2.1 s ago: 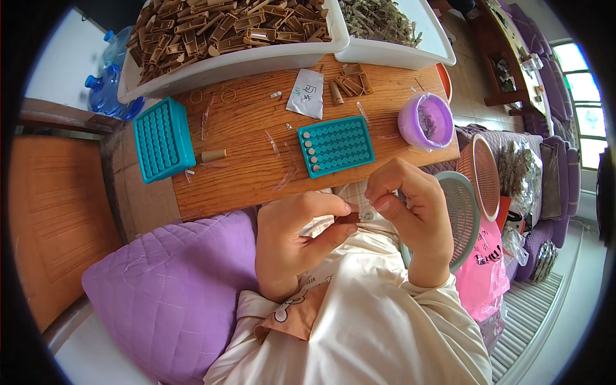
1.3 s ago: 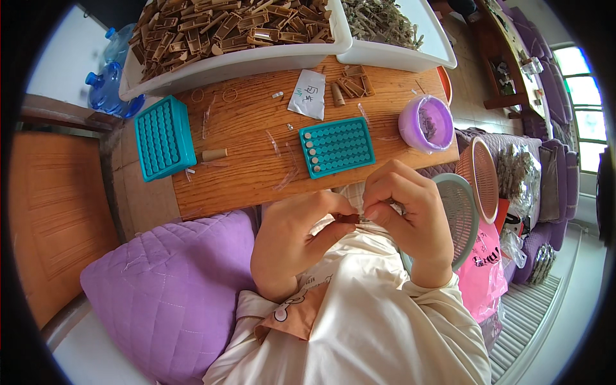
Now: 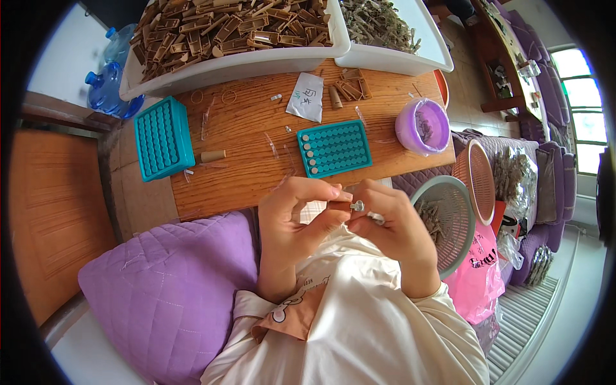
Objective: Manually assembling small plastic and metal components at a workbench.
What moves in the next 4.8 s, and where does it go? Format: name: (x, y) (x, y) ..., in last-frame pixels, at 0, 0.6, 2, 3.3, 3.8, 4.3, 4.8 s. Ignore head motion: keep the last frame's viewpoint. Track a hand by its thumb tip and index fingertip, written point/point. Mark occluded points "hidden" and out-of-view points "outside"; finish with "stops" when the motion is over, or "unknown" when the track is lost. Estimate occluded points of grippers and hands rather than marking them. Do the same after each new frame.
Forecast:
small LED circuit module: (346, 206) (324, 179) (258, 142) (280, 155) (280, 158) (283, 158) (278, 171)
brown plastic housing half: hidden hidden hidden (295, 149) (290, 151) (293, 155) (280, 163)
spare LED modules: (375, 218) hidden (288, 161) hidden hidden hidden hidden
left hand: (346, 211)/(331, 195) (331, 191)/(309, 169) (262, 156)/(251, 135) (273, 160)/(266, 144) (276, 159)/(267, 152) (279, 159)/(268, 151) (274, 177)/(284, 145)
right hand: (349, 223)/(356, 218) (330, 199)/(337, 159) (290, 36)/(285, 24) (297, 158)/(283, 153) (295, 164)/(284, 158) (294, 168)/(288, 158) (283, 180)/(280, 164)

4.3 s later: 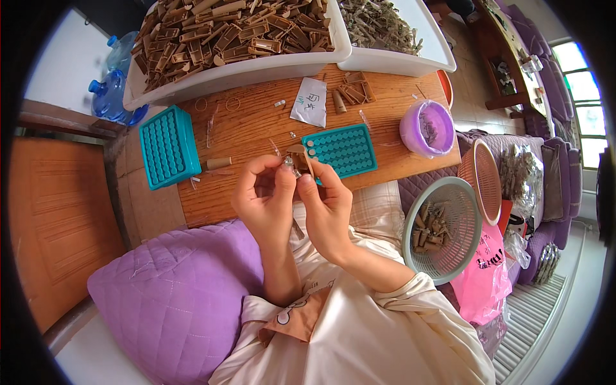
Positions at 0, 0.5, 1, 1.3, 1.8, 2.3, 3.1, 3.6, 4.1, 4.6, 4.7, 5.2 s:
small LED circuit module: (291, 166) (286, 178) (288, 172) (285, 166) (276, 165) (275, 167) (272, 170) (269, 169) (284, 169) (288, 161) (279, 163) (292, 175)
brown plastic housing half: (301, 162) (288, 170) (287, 170) (286, 166) (278, 166) (277, 168) (274, 170) (270, 169) (283, 168) (288, 160) (279, 163) (292, 175)
left hand: (287, 166)/(276, 159) (282, 185)/(292, 152) (286, 181)/(298, 157) (279, 166)/(288, 148) (265, 164)/(277, 147) (270, 166)/(274, 150) (259, 173)/(265, 150) (249, 171)/(263, 148) (273, 173)/(277, 150) (283, 160)/(280, 139) (273, 161)/(268, 141) (288, 171)/(287, 152)
right hand: (302, 175)/(296, 164) (291, 187)/(288, 171) (295, 178)/(291, 178) (283, 185)/(281, 169) (297, 185)/(303, 167) (294, 181)/(292, 157) (303, 181)/(304, 168) (300, 180)/(300, 177) (299, 176)/(300, 146) (309, 156)/(296, 129) (318, 135)/(311, 121) (314, 144)/(315, 139)

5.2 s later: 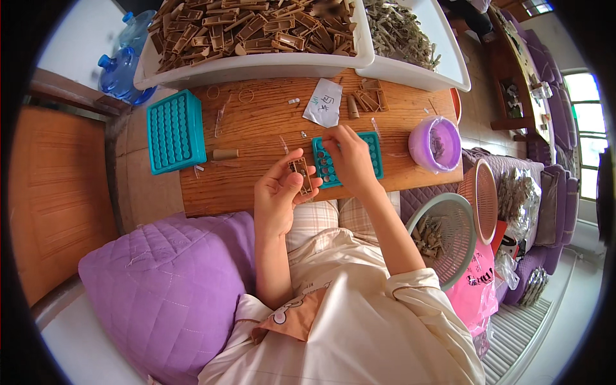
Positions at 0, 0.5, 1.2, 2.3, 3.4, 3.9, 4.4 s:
brown plastic housing half: (301, 176) (310, 180) (307, 178) (288, 179) (314, 185) (331, 198) (312, 183)
left hand: (299, 171)/(298, 151) (310, 175)/(316, 162) (304, 175)/(311, 163) (288, 173)/(298, 167) (318, 190)/(318, 172) (331, 209)/(335, 191) (318, 186)/(323, 178)
right hand: (325, 146)/(326, 142) (325, 175)/(319, 169) (332, 160)/(334, 155) (333, 162)/(332, 151) (329, 186)/(333, 181) (337, 206)/(335, 172) (374, 91)/(389, 88)

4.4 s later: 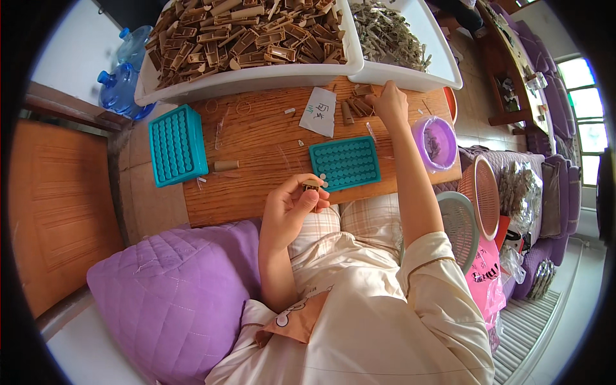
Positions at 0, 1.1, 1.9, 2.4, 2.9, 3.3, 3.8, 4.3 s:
brown plastic housing half: (311, 189) (303, 180) (307, 187) (306, 192) (306, 188) (319, 185) (332, 185) (331, 189)
brown plastic cover half: hidden (327, 179) (315, 193) (304, 196) (302, 190) (316, 188) (330, 188) (327, 190)
spare LED modules: hidden (315, 160) (328, 161) (332, 173) (335, 185) (340, 181) (352, 205) (346, 213)
clear plastic pull tab: hidden hidden hidden hidden hidden (442, 133) (437, 131) (340, 164)
left hand: (317, 191)/(321, 183) (297, 185)/(298, 161) (321, 200)/(318, 172) (289, 202)/(307, 176) (286, 187)/(312, 166) (301, 186)/(315, 166) (309, 184)/(324, 170) (307, 179)/(331, 170)
right hand: (369, 96)/(384, 92) (333, 195)/(338, 178) (319, 203)/(326, 178) (334, 215)/(330, 195) (427, 142)/(429, 140) (440, 138)/(438, 137) (444, 135)/(442, 130) (346, 160)/(347, 155)

